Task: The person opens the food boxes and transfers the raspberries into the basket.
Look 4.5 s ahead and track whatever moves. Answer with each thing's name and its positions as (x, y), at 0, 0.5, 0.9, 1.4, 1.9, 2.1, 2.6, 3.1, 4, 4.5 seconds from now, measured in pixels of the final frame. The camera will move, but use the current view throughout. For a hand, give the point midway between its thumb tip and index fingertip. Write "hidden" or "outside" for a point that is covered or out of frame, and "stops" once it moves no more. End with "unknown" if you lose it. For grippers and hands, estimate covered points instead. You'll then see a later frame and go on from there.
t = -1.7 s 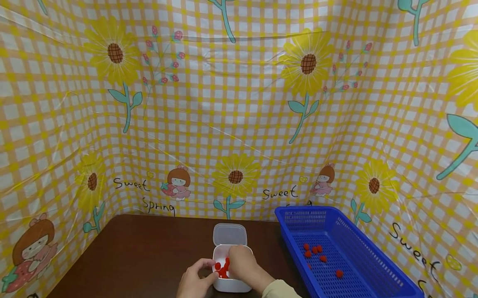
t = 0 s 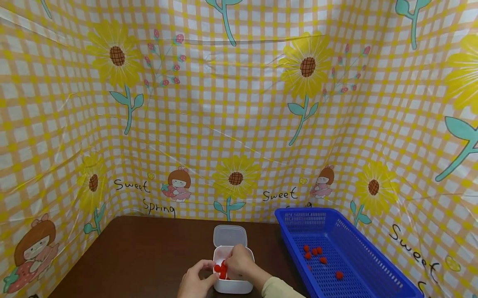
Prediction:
red raspberry: (224, 262) (224, 260) (225, 252) (234, 241) (250, 229) (257, 225) (273, 219) (294, 224) (309, 243) (312, 253)
right hand: (240, 262) (239, 261) (240, 255) (248, 241) (263, 227) (270, 224) (287, 219) (310, 224) (324, 238) (319, 232)

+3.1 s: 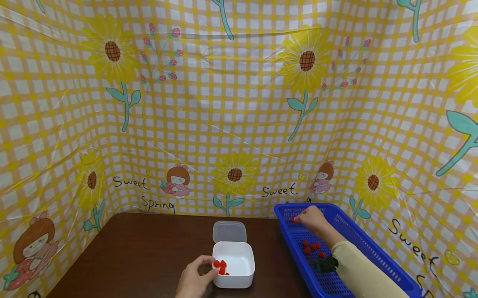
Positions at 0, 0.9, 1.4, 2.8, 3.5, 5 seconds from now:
red raspberry: (294, 220) (309, 239) (311, 249) stops
right hand: (310, 220) (324, 234) (318, 228) (261, 229) (244, 242) (235, 260)

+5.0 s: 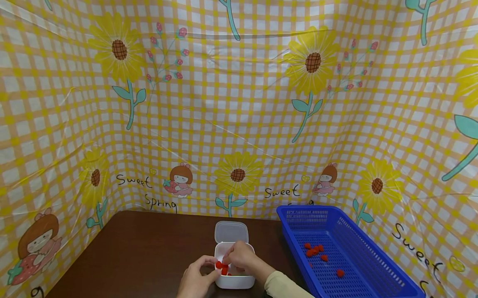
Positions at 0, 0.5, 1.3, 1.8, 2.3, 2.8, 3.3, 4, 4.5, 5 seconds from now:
red raspberry: (225, 267) (225, 266) (227, 255) (233, 243) (247, 230) (267, 222) (283, 222) (306, 230) (313, 242) hidden
right hand: (236, 261) (237, 263) (239, 253) (244, 240) (259, 225) (278, 218) (295, 217) (321, 225) (327, 239) (327, 243)

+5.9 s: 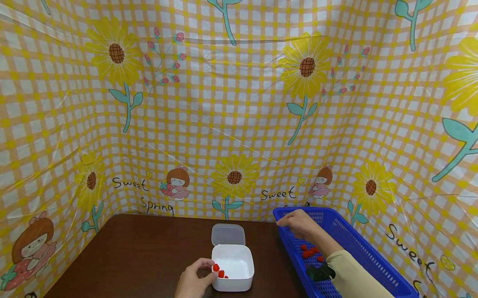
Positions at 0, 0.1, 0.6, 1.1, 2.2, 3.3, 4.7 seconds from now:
right hand: (290, 224) (284, 223) (266, 228) (253, 237) (237, 254) (229, 263) (231, 263)

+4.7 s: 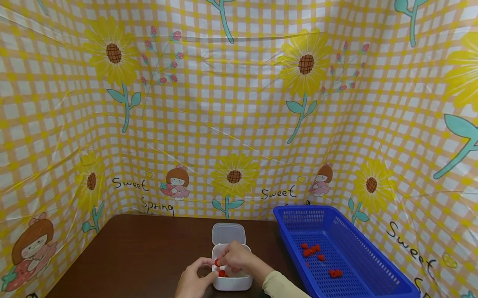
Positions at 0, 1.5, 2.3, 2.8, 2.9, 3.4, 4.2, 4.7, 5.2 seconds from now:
red raspberry: (217, 262) (272, 223) (296, 231) (304, 246) (304, 246) hidden hidden hidden hidden
right hand: (231, 262) (285, 221) (308, 231) (314, 236) (313, 235) (293, 223) (262, 237) (251, 247) (247, 263)

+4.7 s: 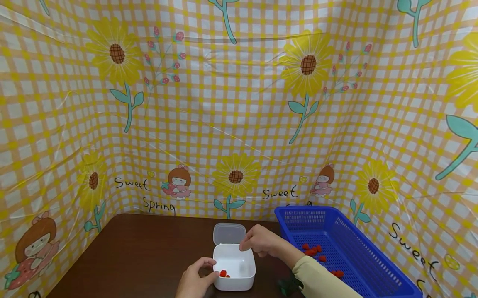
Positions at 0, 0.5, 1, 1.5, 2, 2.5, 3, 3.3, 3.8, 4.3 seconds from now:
red raspberry: (223, 273) (223, 273) (223, 273) (223, 273) (223, 270) (220, 264) stops
right hand: (252, 247) (248, 263) (248, 273) (247, 270) (242, 273) (239, 269) (236, 262) stops

